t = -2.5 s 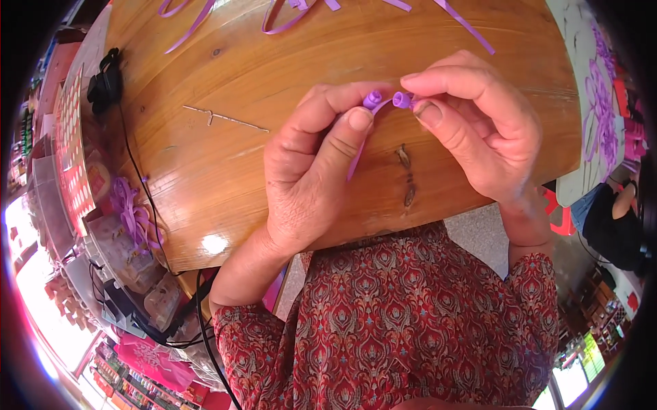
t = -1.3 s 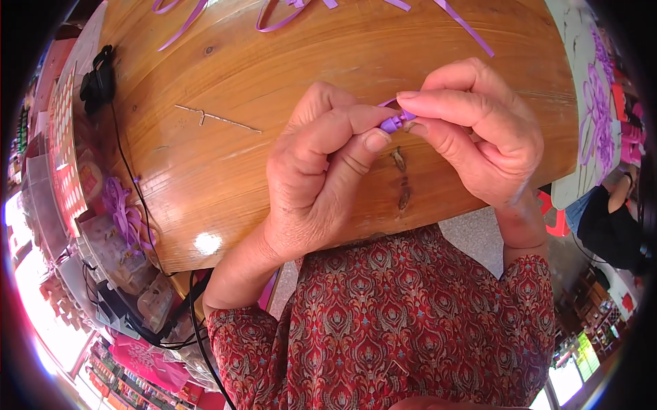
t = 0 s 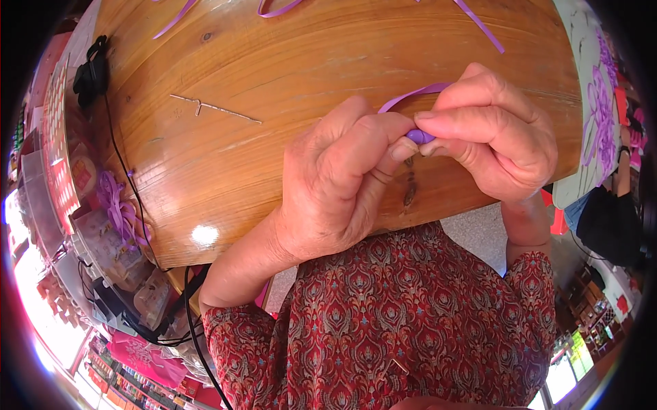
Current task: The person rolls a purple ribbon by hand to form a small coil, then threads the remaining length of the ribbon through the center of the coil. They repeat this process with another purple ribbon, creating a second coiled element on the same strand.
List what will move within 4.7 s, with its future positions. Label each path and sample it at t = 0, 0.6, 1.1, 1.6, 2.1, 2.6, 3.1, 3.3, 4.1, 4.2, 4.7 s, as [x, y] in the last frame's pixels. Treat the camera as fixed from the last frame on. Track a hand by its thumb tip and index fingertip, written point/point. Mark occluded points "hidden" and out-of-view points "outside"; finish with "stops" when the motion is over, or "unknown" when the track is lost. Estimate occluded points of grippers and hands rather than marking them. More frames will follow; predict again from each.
purple ribbon with clasp: [419, 135] [429, 164] [426, 168] [423, 136] [447, 99] [556, 108] [577, 164] [560, 170] [539, 165] [534, 159] [516, 179]
left hand: [411, 146]/[414, 125] [411, 180]/[416, 150] [413, 177]/[418, 157] [407, 149]/[419, 141] [303, 64]/[310, 46] [314, 85]/[320, 64] [525, 162]/[535, 119] [550, 185]/[549, 162] [523, 179]/[528, 161] [520, 175]/[525, 157] [509, 187]/[514, 175]
right hand: [427, 149]/[427, 112] [437, 180]/[437, 143] [434, 172]/[434, 148] [433, 165]/[431, 117] [456, 114]/[458, 82] [556, 131]/[565, 113] [570, 175]/[594, 163] [555, 176]/[584, 171] [532, 187]/[560, 155] [524, 181]/[549, 144] [515, 189]/[542, 169]

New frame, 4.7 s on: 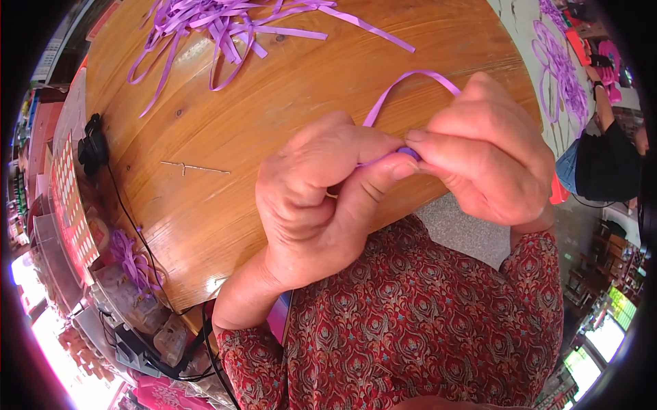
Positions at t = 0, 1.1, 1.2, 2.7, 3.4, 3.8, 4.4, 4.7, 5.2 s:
purple ribbon with clasp: [408, 154] [384, 106] [403, 108] hidden hidden hidden hidden hidden hidden
purple ribbon with clasp: hidden hidden hidden [248, 32] [323, 116] [232, 130] [200, 123] [221, 122] [221, 123]
left hand: [402, 163]/[401, 152] [336, 100]/[349, 89] [318, 97]/[322, 79] [341, 107]/[329, 106] [340, 137]/[326, 106] [228, 146]/[224, 134] [338, 120]/[346, 97] [307, 110]/[310, 108] [309, 120]/[307, 110]
right hand: [421, 164]/[423, 135] [403, 118]/[395, 90] [421, 117]/[416, 94] [258, 22]/[253, 17] [341, 92]/[326, 63] [405, 69]/[394, 64] [358, 115]/[345, 101] [379, 78]/[360, 59] [363, 110]/[342, 76]

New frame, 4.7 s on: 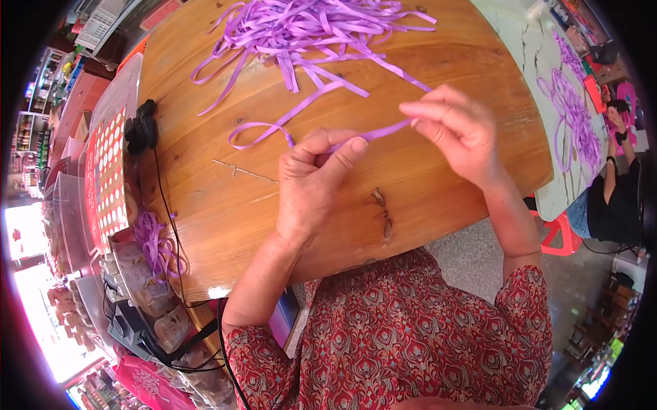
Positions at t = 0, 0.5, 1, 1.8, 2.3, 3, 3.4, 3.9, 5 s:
left hand: [360, 143]/[362, 141] [360, 151]/[360, 142] [371, 151]/[369, 144] [387, 163]/[383, 154] [377, 159]/[380, 154] [378, 158]/[376, 160] [375, 157]/[372, 154] [362, 161]/[368, 149] [361, 160]/[374, 154]
right hand: [418, 125]/[407, 108] [404, 149]/[393, 120] [410, 178]/[403, 169] [393, 157]/[382, 139] [390, 168]/[377, 144] [394, 161]/[381, 136] [391, 155]/[390, 150] [386, 151]/[383, 152] [387, 146]/[385, 146]

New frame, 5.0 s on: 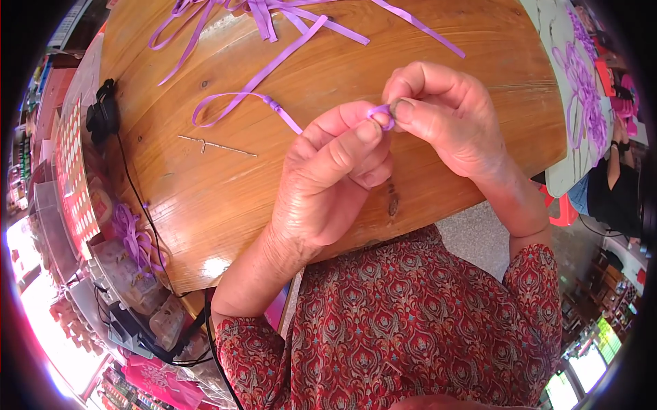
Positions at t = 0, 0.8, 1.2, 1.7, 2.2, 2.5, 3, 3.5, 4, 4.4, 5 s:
purple ribbon with clasp: [272, 104] [269, 105] [267, 107] [266, 102] [264, 100] [258, 99] [264, 106] stops
left hand: [365, 130]/[382, 120] [366, 108]/[364, 106] [361, 108]/[368, 107] [349, 102]/[350, 102] [348, 103]/[346, 98] [344, 99]/[340, 95] [356, 109]/[355, 96] [368, 119]/[365, 103] [361, 113]/[366, 110] [361, 114]/[364, 112] [357, 108]/[353, 103]
right hand: [399, 110]/[396, 108] [395, 96]/[394, 98] [387, 106]/[379, 96] [441, 57]/[435, 44] [405, 104]/[388, 78] [410, 125]/[402, 115] [386, 111]/[364, 89] [387, 113]/[370, 92] [387, 114]/[368, 96] [393, 113]/[361, 83] [378, 113]/[378, 101]

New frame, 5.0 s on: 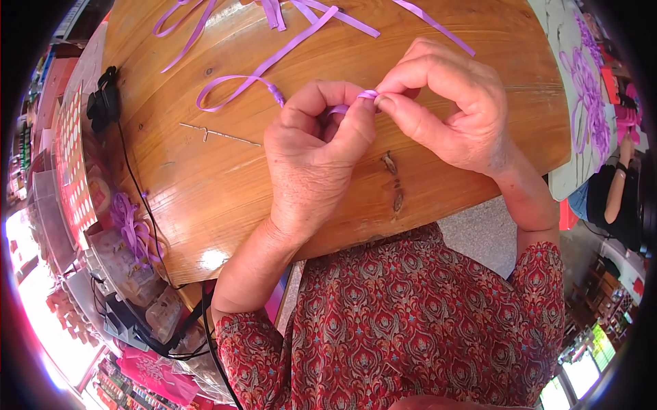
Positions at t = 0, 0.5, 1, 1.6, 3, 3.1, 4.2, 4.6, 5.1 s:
purple ribbon with clasp: [276, 94] [277, 93] [277, 92] [280, 90] [274, 83] [274, 83] [317, 112] [356, 65] [268, 77]
left hand: [367, 99]/[364, 94] [366, 104]/[369, 90] [368, 102]/[372, 87] [367, 114]/[365, 96] [336, 97]/[340, 92] [335, 97]/[340, 92] [36, 198]/[25, 177] [130, 105]/[73, 127] [260, 86]/[257, 91]
right hand: [388, 105]/[390, 93] [396, 93]/[390, 81] [403, 101]/[399, 91] [416, 85]/[406, 71] [414, 111]/[402, 50] [413, 114]/[401, 53] [395, 121]/[387, 111] [451, 83]/[444, 63] [456, 69]/[454, 52]

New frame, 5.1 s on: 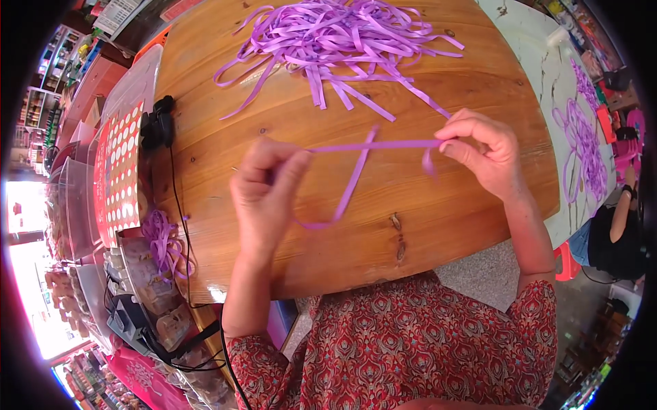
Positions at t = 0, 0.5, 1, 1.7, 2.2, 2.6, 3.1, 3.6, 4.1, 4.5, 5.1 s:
purple ribbon with clasp: [313, 151] [266, 153] [288, 148] [287, 146] [290, 149] [289, 151] [293, 151] [293, 150] [298, 150] [302, 153] [309, 156]
left hand: [306, 156]/[303, 158] [403, 157]/[407, 140] [387, 169]/[391, 161] [384, 169]/[385, 162] [388, 168]/[385, 157] [397, 175]/[399, 164] [396, 172]/[398, 166] [396, 173]/[394, 172] [394, 167]/[390, 164] [398, 168]/[394, 162] [393, 169]/[396, 164]
right hand: [445, 148]/[443, 136] [410, 167]/[409, 151] [449, 143]/[441, 129] [421, 174]/[418, 164] [411, 177]/[398, 162] [414, 169]/[398, 153] [405, 177]/[399, 155] [417, 177]/[405, 156] [413, 176]/[410, 156] [413, 165]/[413, 163] [416, 168]/[416, 149]

